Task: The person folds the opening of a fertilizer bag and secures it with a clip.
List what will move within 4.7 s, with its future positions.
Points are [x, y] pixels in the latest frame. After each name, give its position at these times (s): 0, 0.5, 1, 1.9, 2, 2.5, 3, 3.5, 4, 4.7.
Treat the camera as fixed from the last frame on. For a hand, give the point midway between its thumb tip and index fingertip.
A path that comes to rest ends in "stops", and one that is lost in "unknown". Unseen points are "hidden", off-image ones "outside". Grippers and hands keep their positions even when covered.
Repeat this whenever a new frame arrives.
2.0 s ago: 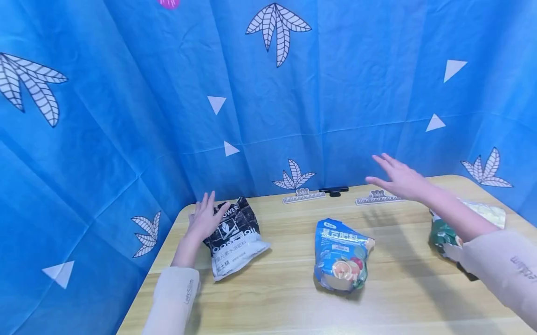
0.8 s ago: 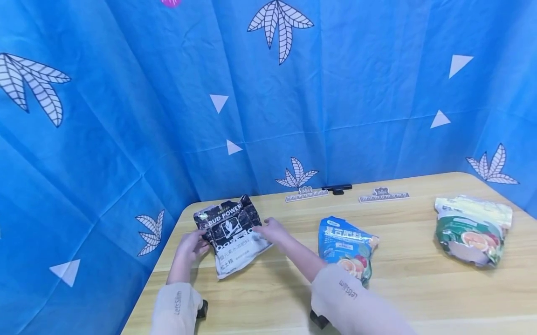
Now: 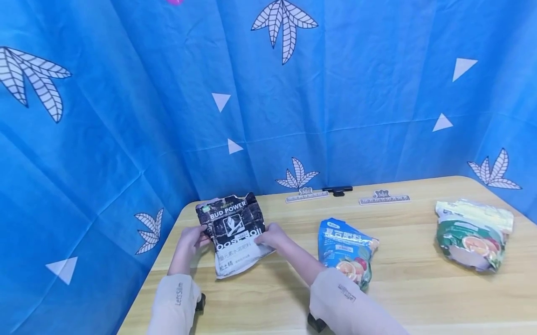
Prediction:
black and white fertilizer bag: [236, 235] [240, 233] [242, 232] [244, 225] stops
left hand: [200, 229] [203, 218] [205, 214] [209, 204] [208, 205] [208, 200] stops
right hand: [254, 240] [262, 232] [262, 225] [269, 215] [269, 214] [263, 207] [265, 201] [266, 199] [258, 202] [256, 201]

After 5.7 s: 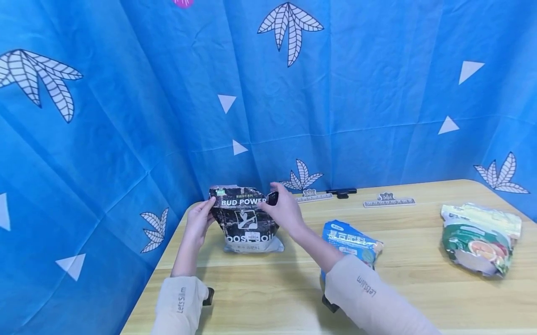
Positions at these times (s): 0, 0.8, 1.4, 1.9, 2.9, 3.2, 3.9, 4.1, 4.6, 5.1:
black and white fertilizer bag: [248, 224] [250, 233] [251, 234] stops
left hand: [211, 199] [210, 198] [237, 218] [240, 226] [241, 225] [240, 227] [245, 223] stops
right hand: [259, 196] [250, 216] [251, 220] [253, 224] [257, 225] [256, 225] [247, 222] [248, 221] [251, 221] [256, 220]

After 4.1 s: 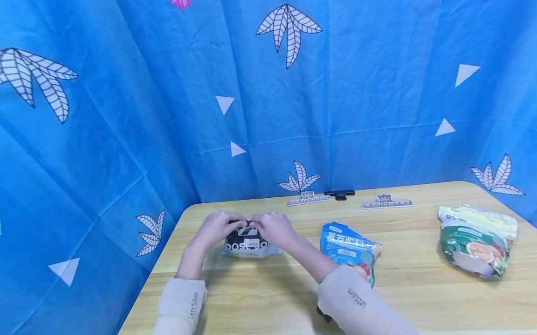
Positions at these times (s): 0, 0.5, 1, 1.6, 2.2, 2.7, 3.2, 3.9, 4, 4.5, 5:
left hand: [242, 224] [242, 224] [240, 223] [232, 220] [220, 219] [230, 223] [238, 226] stops
right hand: [246, 223] [249, 223] [254, 222] [259, 222] [268, 221] [260, 222] [254, 227] stops

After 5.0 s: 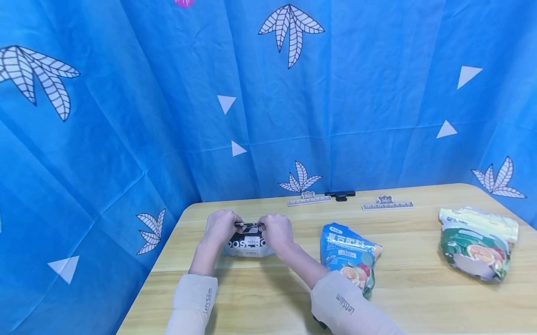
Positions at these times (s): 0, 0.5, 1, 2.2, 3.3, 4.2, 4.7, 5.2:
left hand: [238, 228] [238, 228] [239, 228] [244, 222] [235, 220] [225, 219] [236, 224] [238, 226]

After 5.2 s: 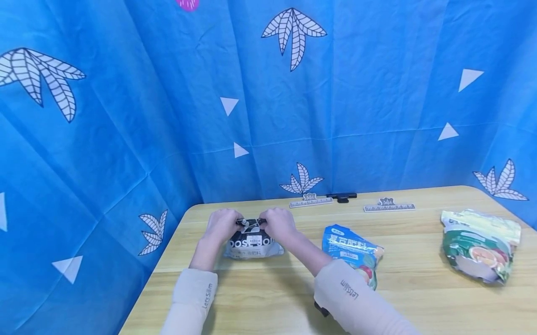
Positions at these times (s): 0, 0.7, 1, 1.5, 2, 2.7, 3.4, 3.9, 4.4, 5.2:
left hand: [240, 227] [241, 227] [240, 225] [238, 226] [237, 216] [239, 220] [238, 220] [238, 218] [234, 216] [234, 216]
right hand: [256, 225] [252, 227] [252, 226] [258, 227] [260, 217] [262, 222] [263, 221] [261, 220] [263, 219] [349, 178]

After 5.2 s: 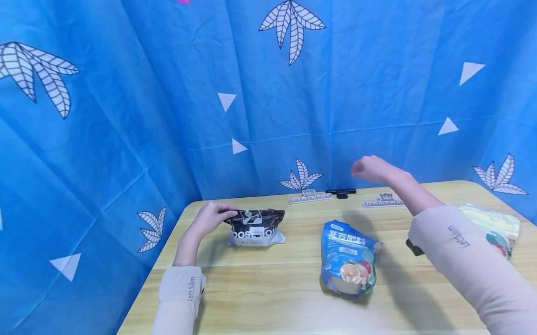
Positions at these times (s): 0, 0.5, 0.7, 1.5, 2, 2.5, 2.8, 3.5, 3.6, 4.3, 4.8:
long white bag clip: [387, 201] [387, 201] [387, 202] [388, 205] [386, 203] [371, 192] [362, 185] [299, 175] [288, 175] [253, 187] [256, 192]

